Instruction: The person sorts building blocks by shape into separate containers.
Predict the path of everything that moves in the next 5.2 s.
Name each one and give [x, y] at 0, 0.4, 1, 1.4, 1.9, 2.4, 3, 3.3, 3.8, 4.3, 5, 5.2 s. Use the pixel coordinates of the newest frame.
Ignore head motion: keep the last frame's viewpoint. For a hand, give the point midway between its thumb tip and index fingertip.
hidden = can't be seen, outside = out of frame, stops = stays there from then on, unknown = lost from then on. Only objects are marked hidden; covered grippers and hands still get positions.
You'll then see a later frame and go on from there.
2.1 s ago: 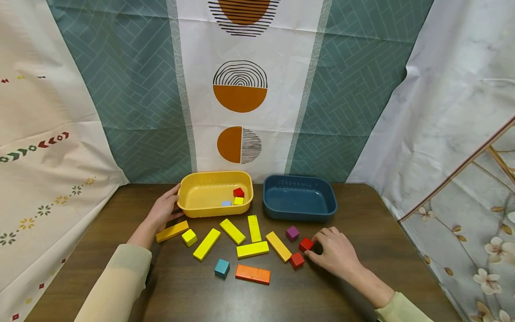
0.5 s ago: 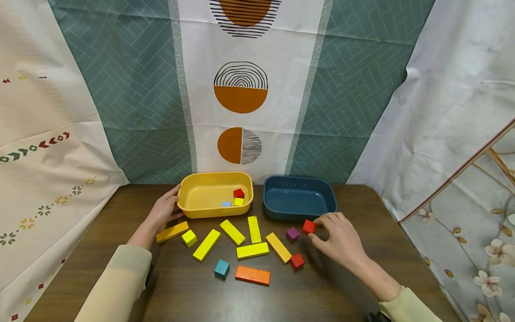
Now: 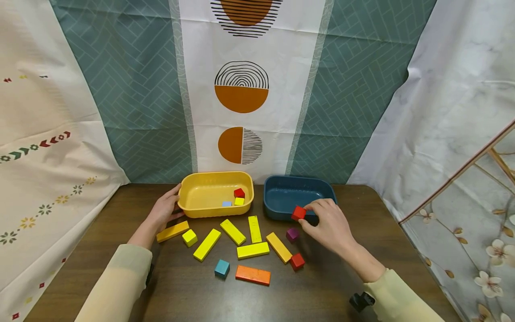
red cube: [299, 214] [287, 203] [274, 191] [267, 185] [259, 182] [248, 184] [237, 186] [225, 196] stops
right hand: [301, 217] [289, 207] [275, 194] [268, 188] [260, 186] [249, 188] [237, 188] [237, 185] [249, 184] [266, 192] [289, 212] [294, 216]

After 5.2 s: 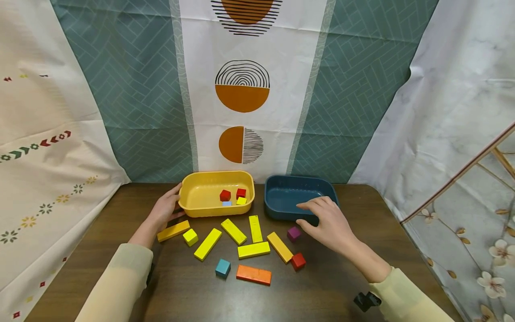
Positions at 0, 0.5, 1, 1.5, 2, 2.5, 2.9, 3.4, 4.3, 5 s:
right hand: [295, 216] [305, 227] [308, 235] [307, 241] [305, 248] [301, 258] [299, 262] [298, 261] [297, 262] [301, 254]

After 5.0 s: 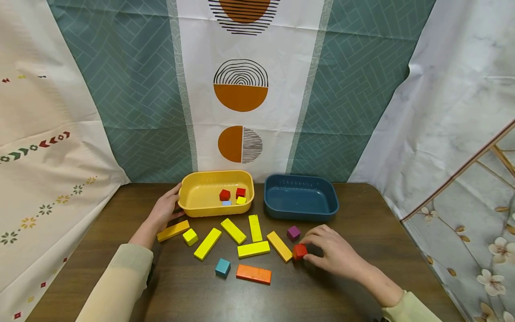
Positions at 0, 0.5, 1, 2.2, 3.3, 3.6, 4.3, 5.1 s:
orange-red cube: [300, 251] [294, 233] [279, 215] [251, 186] [233, 197] stops
right hand: [300, 253] [294, 236] [280, 218] [250, 189] [234, 183] [242, 182] [266, 196] [249, 248]

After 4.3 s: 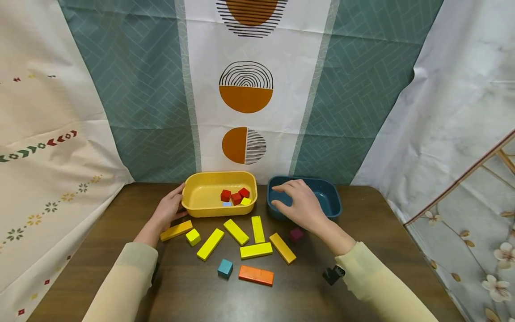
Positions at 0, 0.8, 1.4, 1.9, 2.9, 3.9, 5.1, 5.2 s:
teal cube: [225, 268] [225, 268] [225, 268] [225, 268] [225, 267] [228, 257] [237, 199] [237, 198]
right hand: [270, 197] [252, 248] [247, 263] [240, 268] [228, 271] [230, 259] [238, 204] [238, 203]

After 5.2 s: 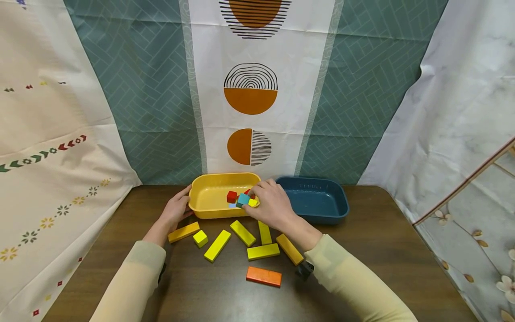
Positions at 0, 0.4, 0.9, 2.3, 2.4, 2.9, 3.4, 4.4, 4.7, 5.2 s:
teal cube: [243, 199] [243, 196] [241, 193] [204, 198] stops
right hand: [244, 205] [244, 199] [241, 195] [227, 189] [229, 189] [254, 186] [270, 193] [315, 234] [311, 238] [305, 240]

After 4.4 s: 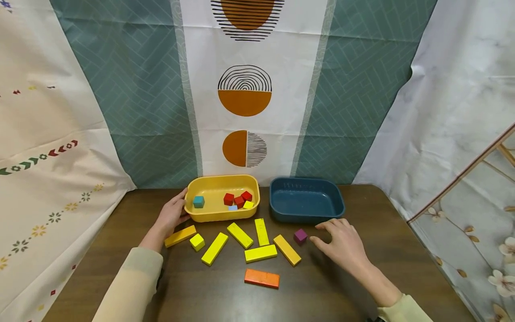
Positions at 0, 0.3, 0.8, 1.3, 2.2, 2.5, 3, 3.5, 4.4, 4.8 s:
purple cube: [300, 236] [300, 236] [300, 236] [300, 235] [300, 235] [300, 234] [300, 234] [294, 222] [260, 189] [249, 187]
right hand: [311, 235] [307, 238] [302, 241] [301, 241] [302, 240] [302, 240] [302, 240] [295, 227] [261, 193] [250, 190]

